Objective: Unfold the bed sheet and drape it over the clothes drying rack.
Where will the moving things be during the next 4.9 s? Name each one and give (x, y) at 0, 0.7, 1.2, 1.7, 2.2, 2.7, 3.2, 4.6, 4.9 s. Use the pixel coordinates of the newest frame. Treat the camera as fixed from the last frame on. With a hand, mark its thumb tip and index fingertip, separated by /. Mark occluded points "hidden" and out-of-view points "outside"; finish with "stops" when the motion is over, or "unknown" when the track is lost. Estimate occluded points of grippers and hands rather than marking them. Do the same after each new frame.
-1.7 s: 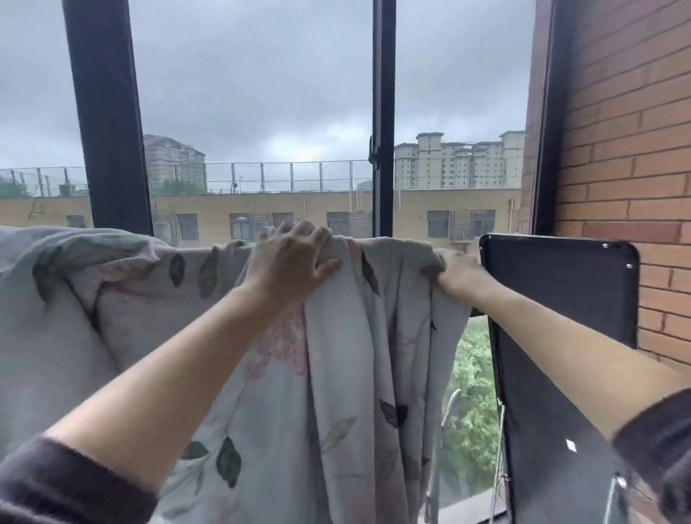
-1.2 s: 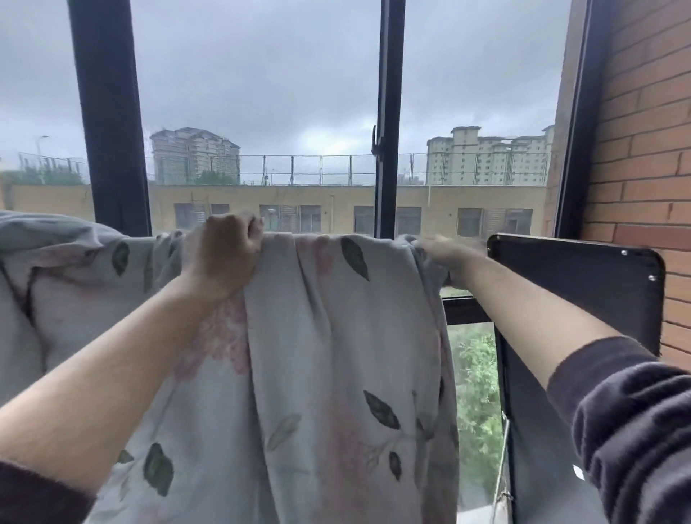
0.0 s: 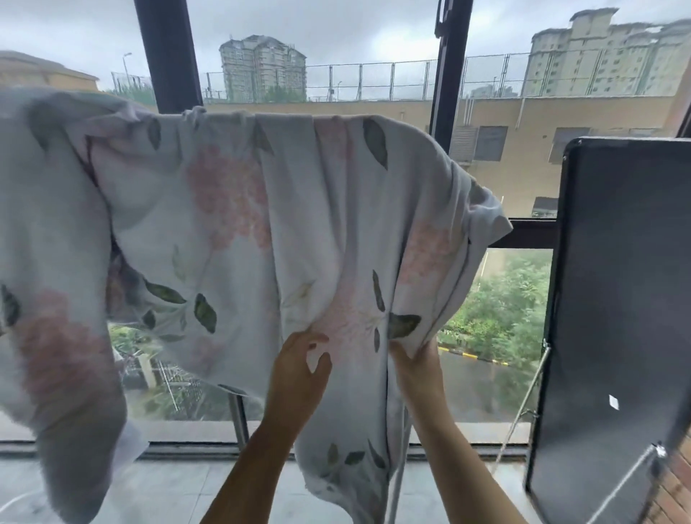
floral bed sheet: (238, 270) (143, 281) (70, 249) (90, 218) (67, 216) (62, 205) (75, 208) (58, 214) (21, 204)
left hand: (324, 354)/(329, 340) outside/(17, 344) outside (48, 186)/(35, 204) outside outside outside outside outside
right hand: (387, 337)/(407, 317) (87, 336)/(86, 299) (34, 84)/(32, 81) (52, 77)/(91, 105) (1, 62)/(34, 89) (28, 3)/(62, 47) outside/(4, 112) outside/(27, 125) outside/(21, 116)

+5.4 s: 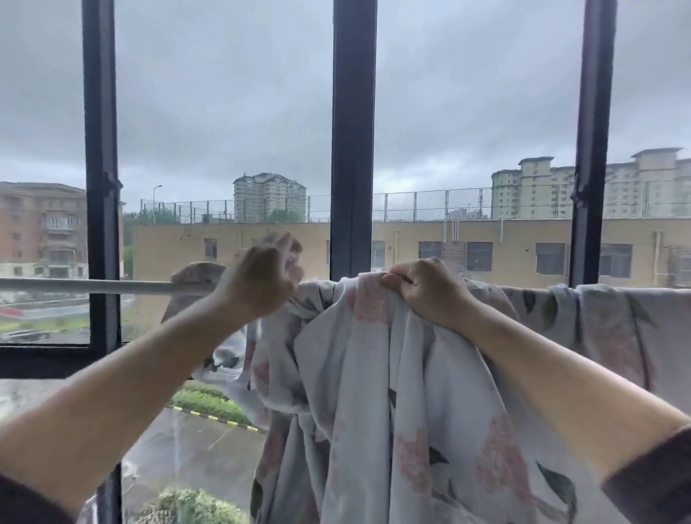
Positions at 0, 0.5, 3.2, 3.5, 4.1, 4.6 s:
floral bed sheet: (432, 400) (427, 393) (461, 391) (455, 401) (436, 441) (407, 487)
left hand: (300, 261)/(300, 246) (298, 298)/(292, 291) unknown
right hand: (383, 275)/(393, 294) (428, 231)/(421, 247) (437, 256)/(434, 259) (449, 262)/(441, 262) (442, 380)/(416, 363) (350, 374)/(353, 338)

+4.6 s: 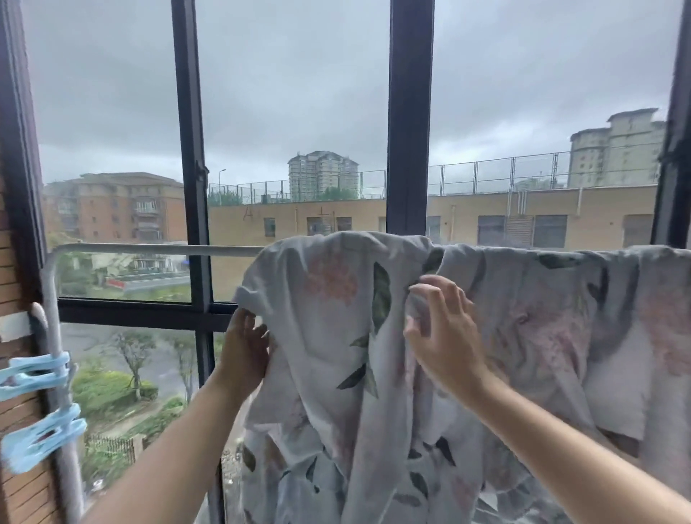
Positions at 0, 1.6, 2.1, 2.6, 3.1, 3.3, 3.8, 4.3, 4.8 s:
floral bed sheet: (453, 405) (399, 333) (399, 347) (404, 355) (403, 351) (403, 354) (401, 353) (400, 344) (399, 341)
left hand: (256, 298)/(278, 299) (210, 251)/(216, 259) (326, 301)/(324, 264) (359, 316)/(354, 252) (338, 246)/(334, 232) (336, 300)/(350, 255) (351, 305)/(340, 243) (308, 228)/(304, 225) (292, 225)/(282, 229)
right hand: (408, 317)/(410, 290) (418, 245)/(409, 247) (392, 248)/(408, 250) (393, 248)/(410, 253) (394, 245)/(411, 254) (393, 245)/(410, 254) (393, 245)/(411, 253) (397, 245)/(415, 255) (392, 248)/(409, 257)

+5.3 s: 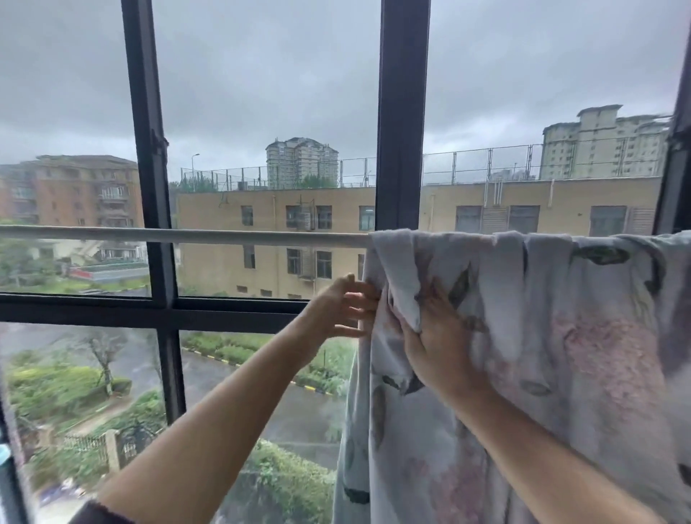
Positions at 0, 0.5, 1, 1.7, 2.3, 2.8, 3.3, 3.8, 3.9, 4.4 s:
floral bed sheet: (518, 373) (542, 417) (562, 439) (538, 427) (532, 444) (525, 433) (523, 435) (525, 447) (515, 445) (509, 450)
left hand: (360, 277)/(380, 298) (368, 346)/(372, 354) (337, 447)/(344, 454) (327, 402)/(322, 397) (341, 432)/(330, 411) (305, 411)/(311, 407) (326, 435)/(317, 427) (320, 435)/(326, 431) (317, 450)/(322, 455) (318, 501)/(325, 517)
right hand: (403, 309)/(399, 285) (383, 448)/(385, 462) (396, 519)/(400, 501) (436, 441)/(443, 478) (413, 483)/(421, 489) (442, 426)/(444, 475) (440, 450)/(464, 497) (464, 437)/(477, 494) (472, 455)/(482, 511) (505, 522)/outside

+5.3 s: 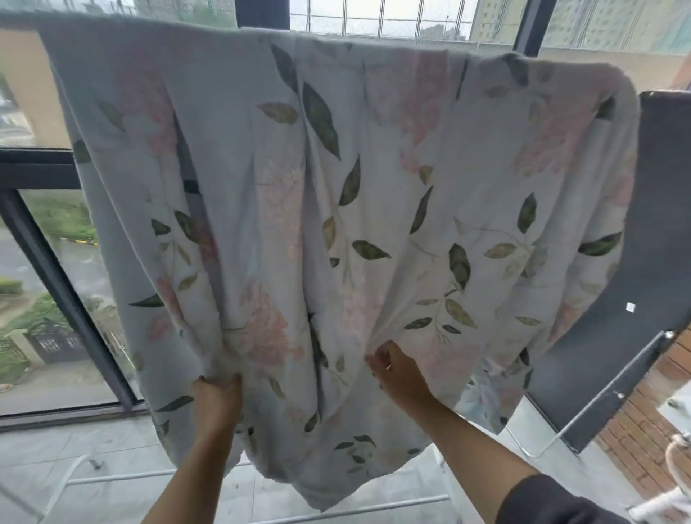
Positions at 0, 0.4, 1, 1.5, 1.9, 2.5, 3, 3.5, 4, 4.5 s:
floral bed sheet: (351, 254) (382, 254) (423, 248) (431, 254) (468, 238) (518, 253) (575, 214) (491, 204) (397, 198) (335, 185)
left hand: (242, 371)/(218, 385) (420, 371)/(399, 361) (451, 335)/(444, 345) (516, 317)/(499, 323) (488, 290)/(490, 298) (458, 256)/(450, 268) (590, 79)/(583, 58) (473, 91)/(471, 64) (306, 77)/(307, 35) (196, 29)/(205, 29)
right hand: (367, 354)/(376, 363) (505, 350)/(519, 342) (557, 317)/(553, 321) (541, 368)/(536, 368) (558, 314)/(547, 300) (665, 181)/(623, 173) outside/(681, 95) (612, 117)/(601, 119) (420, 58)/(423, 56) (298, 31)/(304, 53)

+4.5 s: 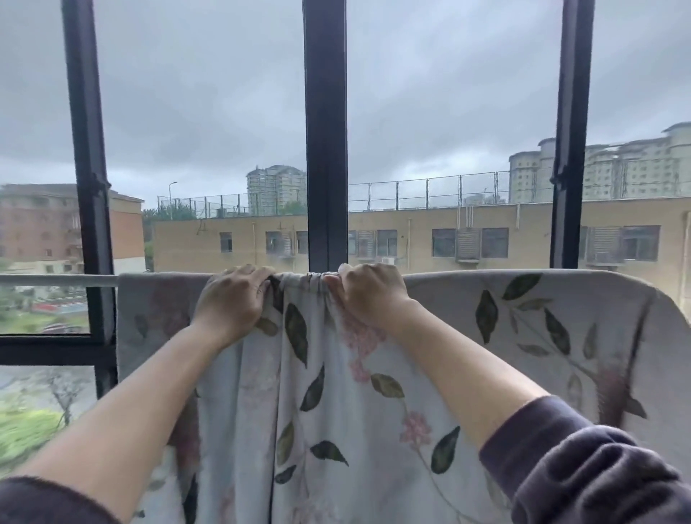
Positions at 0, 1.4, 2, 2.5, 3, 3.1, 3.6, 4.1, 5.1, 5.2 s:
floral bed sheet: (378, 400) (264, 413) (243, 381) (185, 374) (78, 396) (64, 402) (109, 438) (136, 446) (153, 492) (156, 497)
left hand: (266, 277)/(274, 272) (150, 278)/(142, 283) (63, 247)/(66, 262) (4, 266)/outside outside outside outside outside outside outside
right hand: (343, 272)/(349, 284) (184, 261)/(178, 256) (185, 276)/(210, 285) (164, 249)/(160, 269) (80, 263)/(99, 274) (74, 273)/(89, 268) (9, 502)/(54, 471) outside outside outside

